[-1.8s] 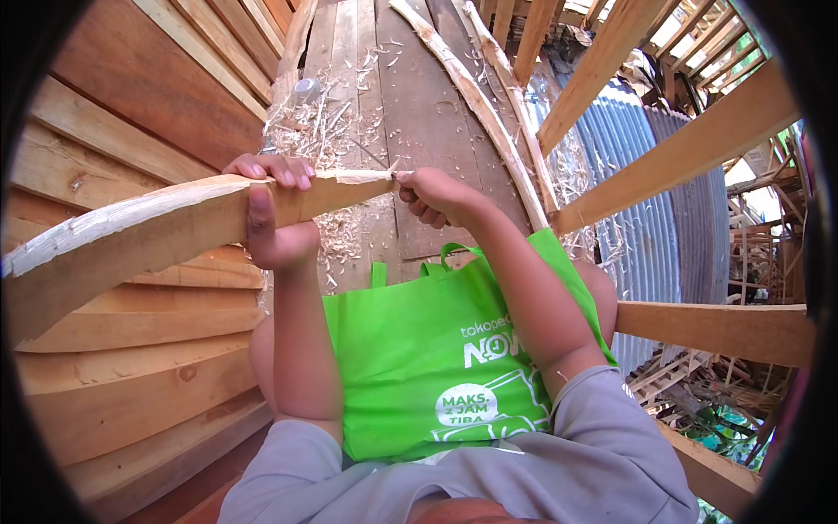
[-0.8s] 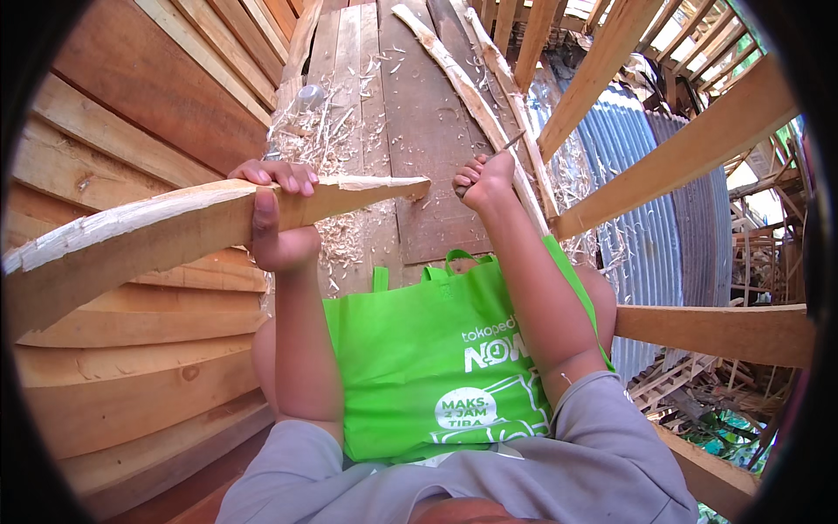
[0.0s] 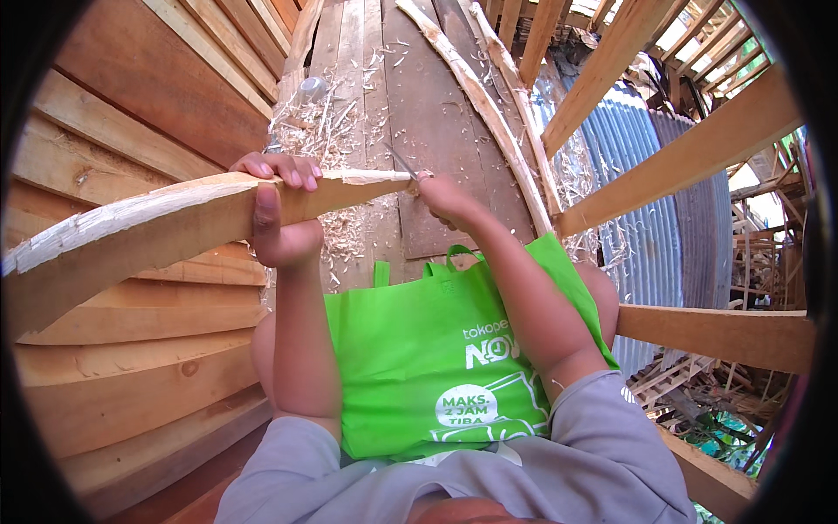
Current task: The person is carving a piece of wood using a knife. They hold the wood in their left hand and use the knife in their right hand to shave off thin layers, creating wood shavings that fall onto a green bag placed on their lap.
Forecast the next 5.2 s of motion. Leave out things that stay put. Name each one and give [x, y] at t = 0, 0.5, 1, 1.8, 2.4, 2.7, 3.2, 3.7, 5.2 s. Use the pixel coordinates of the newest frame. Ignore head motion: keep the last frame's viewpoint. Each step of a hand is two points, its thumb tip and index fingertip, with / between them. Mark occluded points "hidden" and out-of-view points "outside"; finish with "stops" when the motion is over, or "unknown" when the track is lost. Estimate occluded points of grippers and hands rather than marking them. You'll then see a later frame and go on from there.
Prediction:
carving knife: [412, 173] [415, 172] [406, 171] [398, 171] [392, 170] [443, 130] [418, 174] [413, 174] [394, 167]
right hand: [419, 184]/[420, 197] [419, 179]/[416, 199] [417, 176]/[415, 201] [402, 172]/[418, 199] [396, 170]/[421, 196] [447, 121]/[456, 154] [421, 173]/[429, 203] [418, 180]/[418, 202] [409, 176]/[416, 199]

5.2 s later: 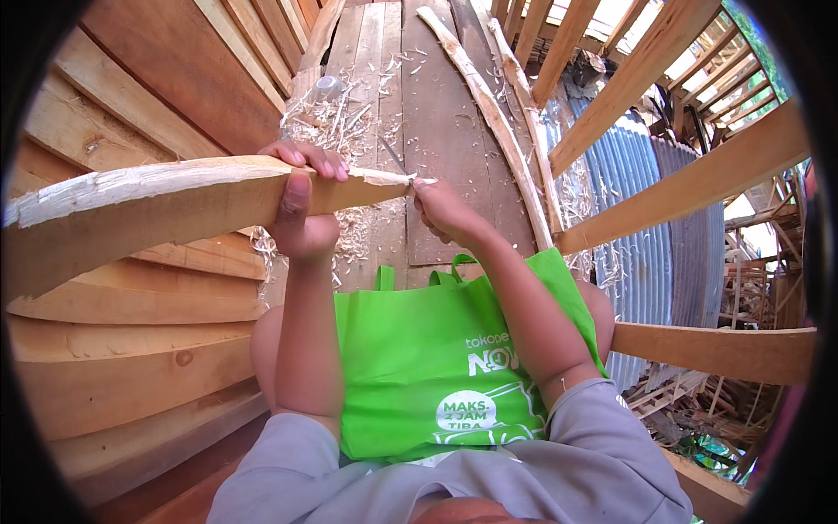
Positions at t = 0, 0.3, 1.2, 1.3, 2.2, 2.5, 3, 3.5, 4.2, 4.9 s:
long carved wooden stave: [238, 194] [241, 193] [242, 192] [241, 194] [231, 200] [229, 190] [227, 192] [238, 192] [226, 192] [210, 191]
carving knife: [407, 174] [420, 183] [426, 180] [400, 176] [422, 187] [428, 183] [439, 187] [421, 186] [389, 180] [407, 183]
left hand: [297, 186]/[297, 166] [296, 181]/[299, 161] [289, 182]/[292, 162] [286, 184]/[288, 166] [270, 185]/[276, 164] [276, 170]/[273, 154] [269, 178]/[273, 157] [283, 200]/[288, 172] [268, 182]/[274, 163] [281, 194]/[286, 168]
right hand: [420, 184]/[426, 208] [428, 186]/[434, 206] [428, 184]/[427, 206] [415, 189]/[415, 211] [430, 192]/[437, 215] [433, 188]/[439, 209] [441, 192]/[440, 212] [432, 190]/[432, 222] [400, 189]/[403, 205] [413, 191]/[420, 211]

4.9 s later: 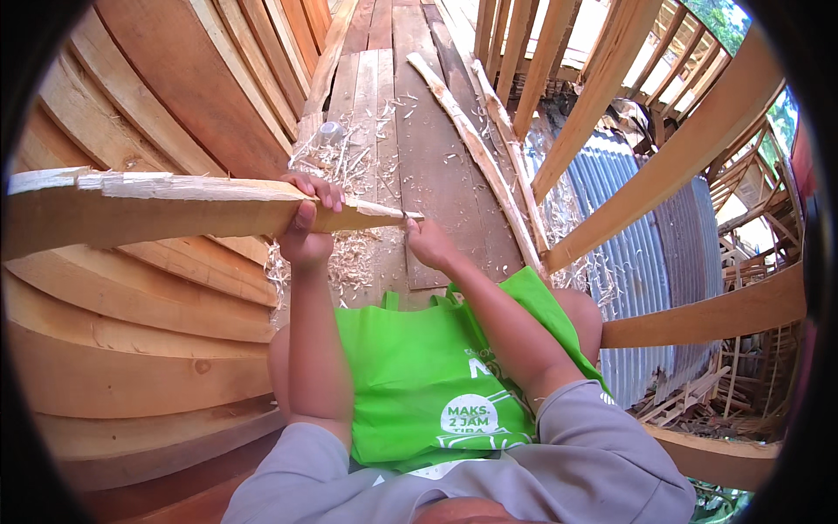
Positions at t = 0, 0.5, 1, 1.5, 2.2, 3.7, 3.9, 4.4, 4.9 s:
long carved wooden stave: [249, 207] [242, 167] [235, 205] [272, 240] [282, 228] [278, 226] [285, 221] stops
carving knife: [405, 216] [476, 218] [423, 225] [410, 232] [411, 225] [397, 224] [433, 223] [432, 227] [416, 222]
left hand: [308, 211]/[309, 194] [341, 198]/[331, 171] [341, 193]/[311, 190] [328, 210]/[306, 210] [317, 187]/[308, 198] [314, 179]/[293, 196] [319, 176]/[307, 195] [318, 178]/[318, 196] [318, 175]/[306, 191]
right hand: [411, 222]/[418, 241] [471, 219]/[485, 237] [424, 225]/[432, 237] [424, 227]/[424, 244] [426, 225]/[430, 243] [418, 218]/[423, 237] [435, 226]/[441, 243] [435, 230]/[442, 251] [426, 222]/[425, 245]

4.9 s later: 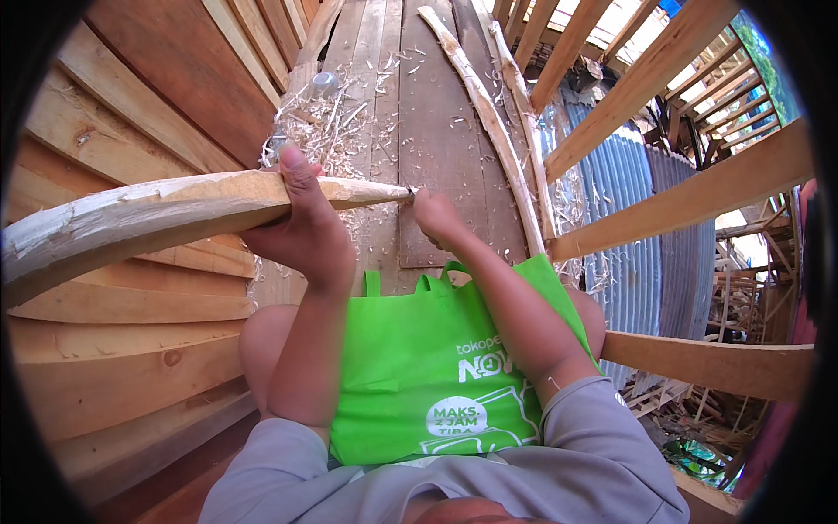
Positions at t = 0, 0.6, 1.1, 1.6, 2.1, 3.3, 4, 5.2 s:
long carved wooden stave: [246, 200] [246, 193] [235, 192] [272, 187] [272, 187] [272, 187] [197, 189] [250, 191]
carving knife: [411, 193] [392, 187] [388, 184] [383, 180] [386, 179] [389, 184] [389, 176] [426, 189]
left hand: [289, 148]/[277, 166] [297, 157]/[259, 161] [294, 186]/[284, 156] [511, 379]/[526, 375] [545, 406]/[554, 394] [511, 381]/[529, 347] [324, 211]/[311, 146] [319, 195]/[313, 184]
right hand: [423, 194]/[419, 219] [408, 184]/[408, 206] [403, 182]/[405, 197] [408, 180]/[406, 203] [404, 180]/[404, 207] [406, 185]/[407, 214] [401, 175]/[401, 205] [420, 189]/[431, 218]

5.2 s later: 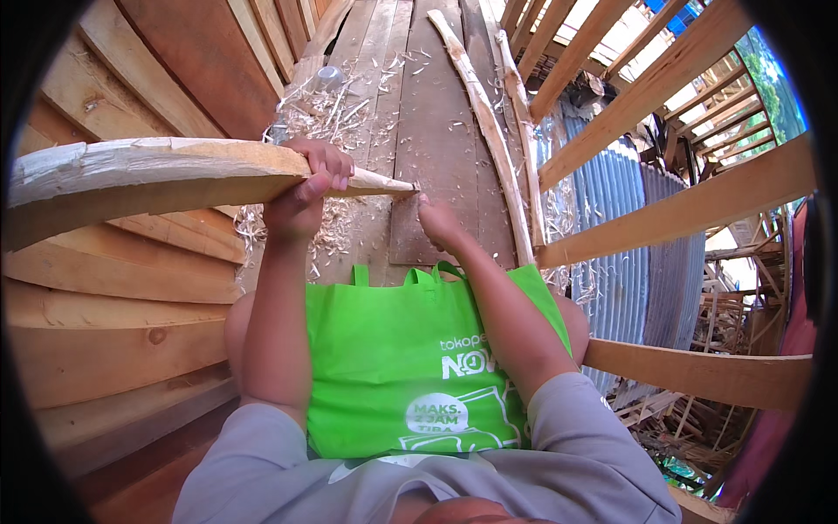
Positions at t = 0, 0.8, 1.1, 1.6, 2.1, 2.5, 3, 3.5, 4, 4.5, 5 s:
long carved wooden stave: [249, 172] [241, 167] [247, 166] [234, 173] [230, 166] [230, 163] [223, 167] [239, 166] stops
carving knife: [418, 189] [410, 182] [413, 182] [412, 184] [414, 184] [393, 171] [374, 178] [414, 184] [414, 183] [405, 180] [393, 177]
left hand: [316, 181]/[311, 170] [321, 163]/[314, 155] [325, 166]/[318, 157] [327, 173]/[320, 163] [332, 174]/[322, 164] [331, 164]/[321, 156] [314, 165]/[305, 156] [317, 175]/[311, 165] [324, 184]/[320, 172] [323, 176]/[317, 162] [322, 180]/[315, 165]
right hand: [412, 188]/[421, 217] [414, 188]/[420, 215] [414, 188]/[416, 217] [416, 190]/[417, 215] [414, 192]/[415, 213] [400, 179]/[398, 200] [392, 184]/[391, 195] [417, 182]/[419, 203] [414, 185]/[417, 211] [410, 188]/[411, 212] [406, 185]/[408, 211]

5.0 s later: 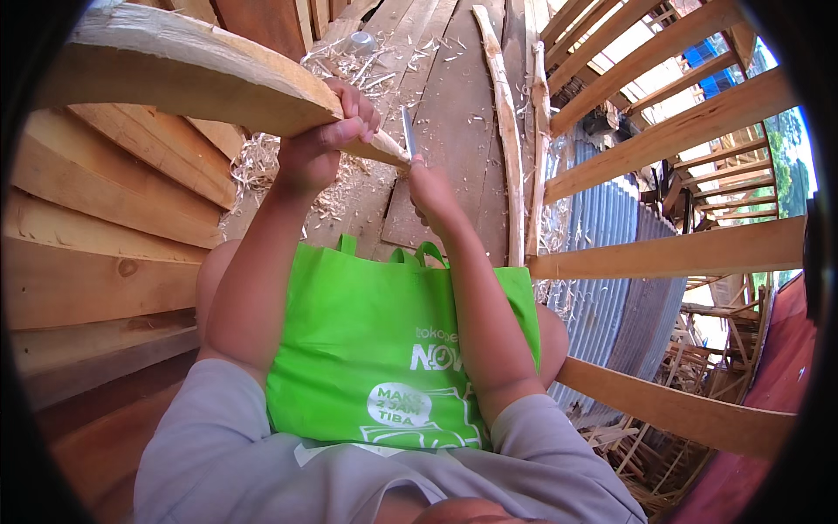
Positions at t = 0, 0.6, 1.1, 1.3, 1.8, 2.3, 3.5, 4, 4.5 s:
long carved wooden stave: [275, 94] [277, 97] [286, 97] [287, 101] [281, 102] [288, 100] [276, 103] [285, 108] [286, 108]
carving knife: [414, 152] [403, 144] [430, 165] [417, 156] [414, 155] [427, 164] [412, 155] [426, 168] [411, 158]
left hand: [356, 128]/[352, 112] [352, 127]/[349, 112] [351, 140]/[349, 126] [348, 148]/[346, 129] [344, 140]/[343, 128] [345, 139]/[345, 126] [342, 140]/[342, 128] [339, 153]/[339, 137] [337, 150]/[336, 133]

